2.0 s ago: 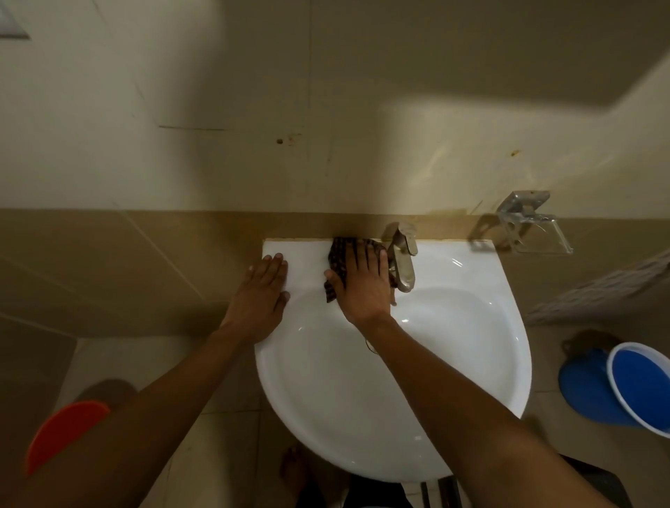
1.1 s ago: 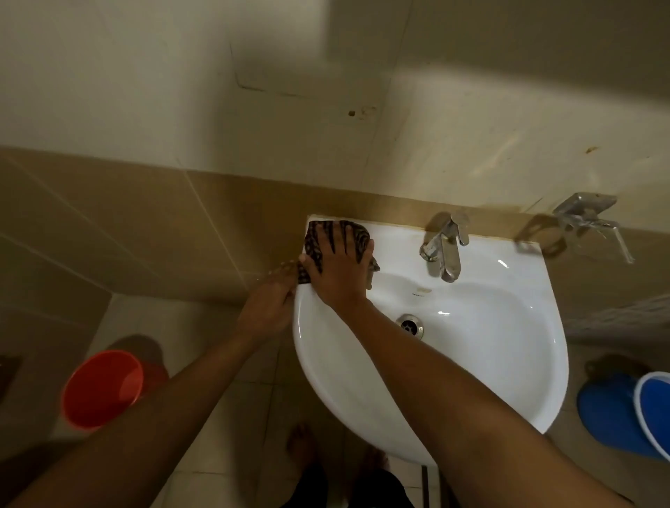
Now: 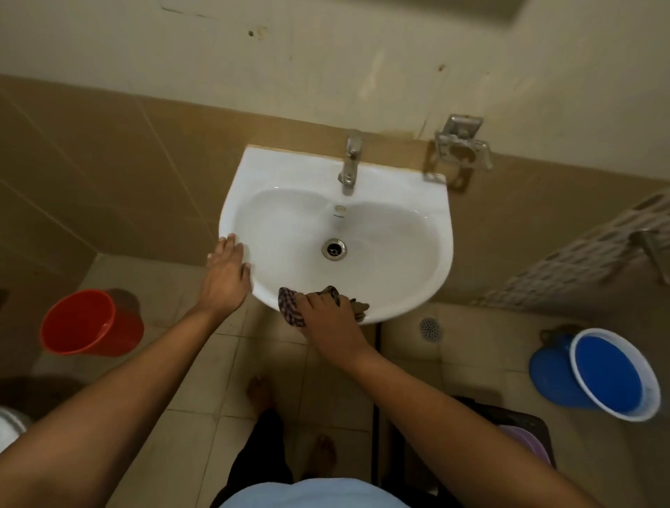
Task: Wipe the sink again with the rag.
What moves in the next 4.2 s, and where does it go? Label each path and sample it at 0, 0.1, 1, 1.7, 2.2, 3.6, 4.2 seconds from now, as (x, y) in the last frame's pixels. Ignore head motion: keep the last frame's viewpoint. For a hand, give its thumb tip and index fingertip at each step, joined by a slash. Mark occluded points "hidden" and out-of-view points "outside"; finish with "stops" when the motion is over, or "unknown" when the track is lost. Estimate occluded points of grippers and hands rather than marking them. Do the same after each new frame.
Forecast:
dark checkered rag: (317, 306) (339, 308) (385, 311) (432, 218) (416, 235) (353, 251) (396, 225)
left hand: (244, 264)/(239, 245) (245, 266)/(239, 249) (242, 257)/(238, 232) (242, 246)/(224, 211) (243, 241)/(225, 207) (239, 243)/(225, 208) (239, 245)/(226, 209)
right hand: (308, 325)/(302, 301) (324, 327)/(322, 303) (356, 303)/(369, 304) (420, 241)/(423, 205) (408, 259)/(401, 233) (336, 271)/(337, 252) (404, 223)/(405, 230)

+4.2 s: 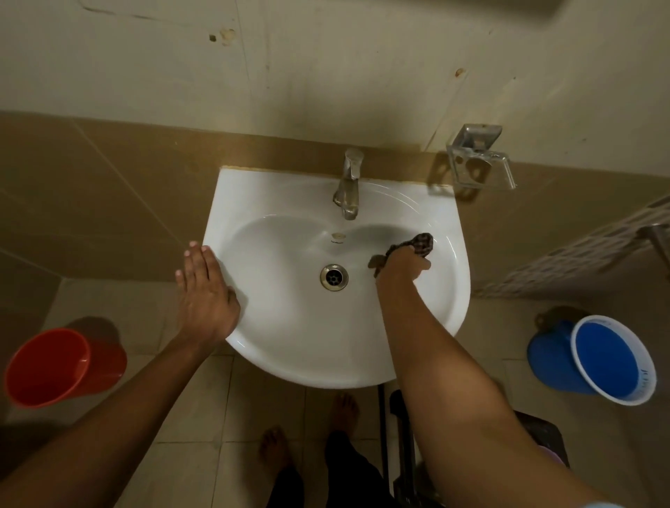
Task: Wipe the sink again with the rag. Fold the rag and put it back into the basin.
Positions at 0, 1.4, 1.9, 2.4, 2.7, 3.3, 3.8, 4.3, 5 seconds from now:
dark checkered rag: (404, 252) (347, 296) (297, 330) (279, 343) (307, 329) (351, 324) (539, 379) outside outside
left hand: (225, 294)/(205, 253) (223, 292)/(203, 251) (224, 292)/(200, 251) (229, 293)/(199, 252) (265, 285)/(250, 258) (371, 302)/(356, 294) (557, 359)/(535, 343) outside outside
right hand: (414, 252)/(414, 256) (329, 299)/(341, 287) (293, 336)/(299, 320) (274, 340)/(280, 348) (315, 311)/(299, 313) (379, 319)/(376, 309) (615, 371)/(566, 354) outside outside

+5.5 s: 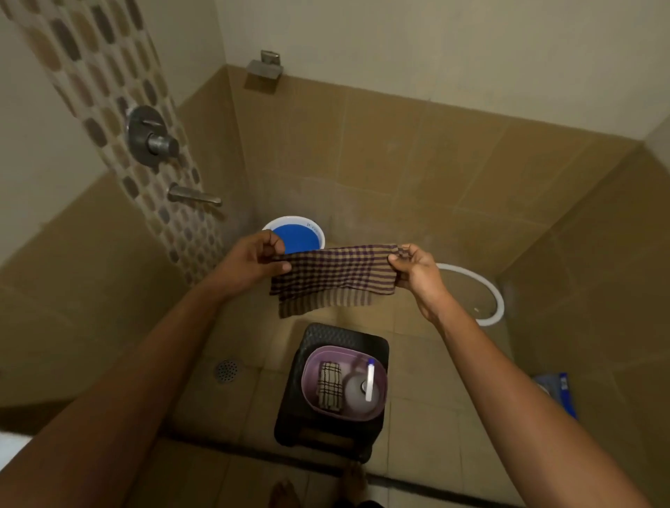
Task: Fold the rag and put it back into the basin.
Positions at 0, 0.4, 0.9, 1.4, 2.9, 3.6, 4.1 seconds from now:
dark checkered rag: (335, 278) (366, 258) (365, 272) (341, 274) (338, 314) (337, 344) (324, 371)
left hand: (285, 269)/(282, 257) (311, 267)/(321, 260) (323, 262)/(332, 255) (345, 265)/(343, 268) (335, 303)/(327, 299) (325, 349)/(331, 337) (324, 380)/(324, 373)
right hand: (389, 259)/(388, 254) (412, 243)/(410, 235) (406, 250)/(405, 249) (338, 281)/(331, 274) (362, 315)/(348, 306) (337, 327)/(339, 316) (328, 367)/(334, 356)

